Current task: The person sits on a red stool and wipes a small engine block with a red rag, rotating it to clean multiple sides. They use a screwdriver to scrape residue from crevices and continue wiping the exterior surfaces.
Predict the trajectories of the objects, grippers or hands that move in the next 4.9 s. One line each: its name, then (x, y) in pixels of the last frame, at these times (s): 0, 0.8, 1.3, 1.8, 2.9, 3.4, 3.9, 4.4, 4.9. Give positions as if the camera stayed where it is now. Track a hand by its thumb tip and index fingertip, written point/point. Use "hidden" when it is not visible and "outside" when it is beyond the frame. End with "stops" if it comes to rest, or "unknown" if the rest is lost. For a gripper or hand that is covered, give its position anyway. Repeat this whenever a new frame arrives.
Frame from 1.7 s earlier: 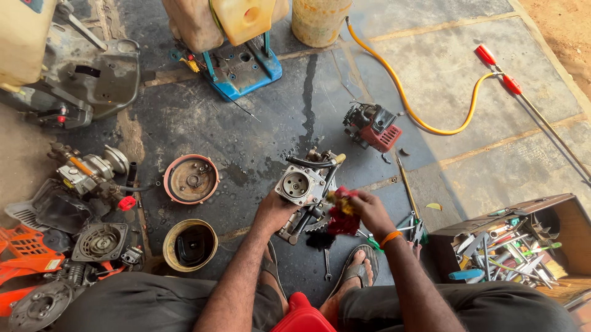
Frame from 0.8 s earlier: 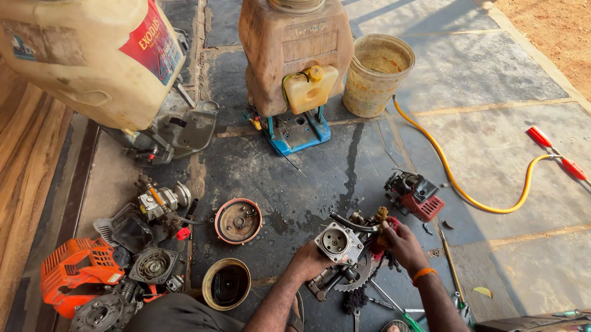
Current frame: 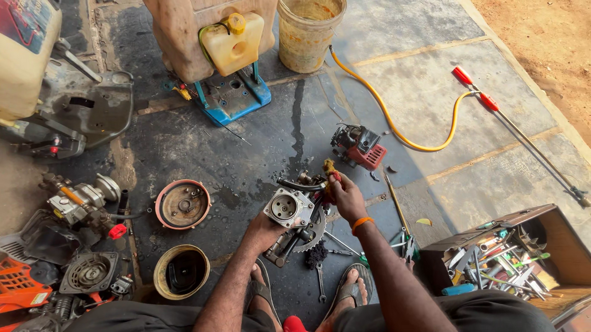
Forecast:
small metal engine block: (294, 218) (290, 209) (306, 215) (302, 231) (279, 226) (274, 226) (266, 229) (263, 211) (259, 208)
red and yellow rag: (331, 184) (339, 223) (356, 232) (341, 251) (336, 251) (325, 286) (289, 301) (321, 248) (305, 253)
left hand: (303, 222)/(286, 201) (297, 212)/(288, 200) (299, 238)/(277, 196) (266, 230)/(290, 208) (246, 227)/(222, 222) (258, 210)/(230, 208) (255, 204)/(228, 193) (289, 252)/(270, 218) (275, 238)/(267, 214)
right hand: (336, 169)/(331, 169) (351, 204)/(342, 208) (356, 207)/(347, 210) (343, 201)/(326, 215) (332, 220)/(321, 228) (301, 270)/(289, 267) (258, 288)/(260, 270) (312, 216)/(303, 221) (279, 191)/(276, 200)

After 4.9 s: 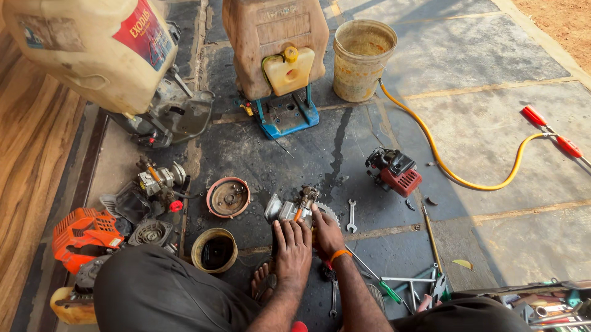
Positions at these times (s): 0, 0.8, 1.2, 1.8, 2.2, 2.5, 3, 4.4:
small metal engine block: (292, 212) (292, 209) (306, 225) (317, 235) (321, 238) (321, 235) (319, 232) (320, 225)
red and yellow rag: (325, 261) (329, 230) (358, 231) (348, 241) (348, 241) (346, 239) (343, 263) (331, 268)
left hand: (301, 243)/(297, 219) (297, 230)/(272, 207) (303, 223)/(291, 220) (321, 231)/(299, 229) (340, 253)/(306, 242) (340, 264)/(301, 241) (315, 263)/(299, 220) (325, 245)/(306, 208)
right hand: (309, 197)/(307, 208) (336, 179)/(323, 198) (375, 198)/(358, 208) (347, 229)/(351, 223) (342, 230)/(348, 227) (340, 232)/(344, 231) (332, 249)/(335, 241) (336, 250)/(334, 230)

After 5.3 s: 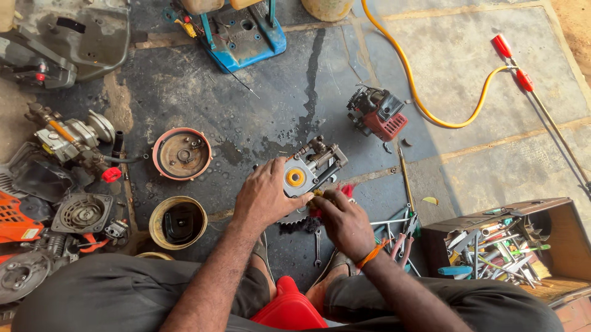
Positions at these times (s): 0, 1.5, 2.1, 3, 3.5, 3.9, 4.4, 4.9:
small metal engine block: (303, 174) (304, 178) (304, 178) (302, 176) (295, 176) (284, 177) (277, 182) (274, 184)
red and yellow rag: (332, 199) (351, 162) (335, 162) (351, 157) (340, 163) (349, 171) (337, 162) (345, 166)
left hand: (309, 198)/(282, 164) (311, 199)/(287, 165) (309, 202)/(286, 164) (304, 200)/(285, 162) (295, 201)/(278, 157) (284, 204)/(273, 159) (272, 210)/(265, 160) (268, 215)/(265, 160)
right hand: (319, 216)/(314, 200) (329, 185)/(332, 174) (338, 171)/(346, 162) (319, 183)/(314, 163) (340, 163)/(342, 151) (307, 187)/(300, 166) (338, 161)/(349, 155) (351, 163)/(347, 151)

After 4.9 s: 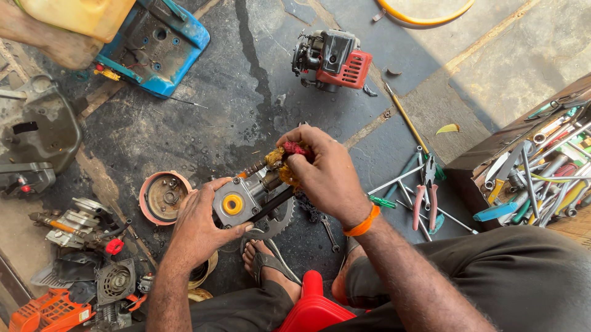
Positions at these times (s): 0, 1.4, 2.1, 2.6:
small metal engine block: (245, 197) (273, 178) (271, 177) (267, 178)
red and yellow rag: (289, 160) (322, 161) (315, 166) (322, 164)
left hand: (250, 232)/(226, 176) (284, 205)/(251, 165) (283, 205)/(248, 163) (278, 205)/(248, 164)
right hand: (293, 154)/(285, 142) (309, 203)/(312, 192) (304, 211)/(294, 184) (298, 209)/(296, 192)

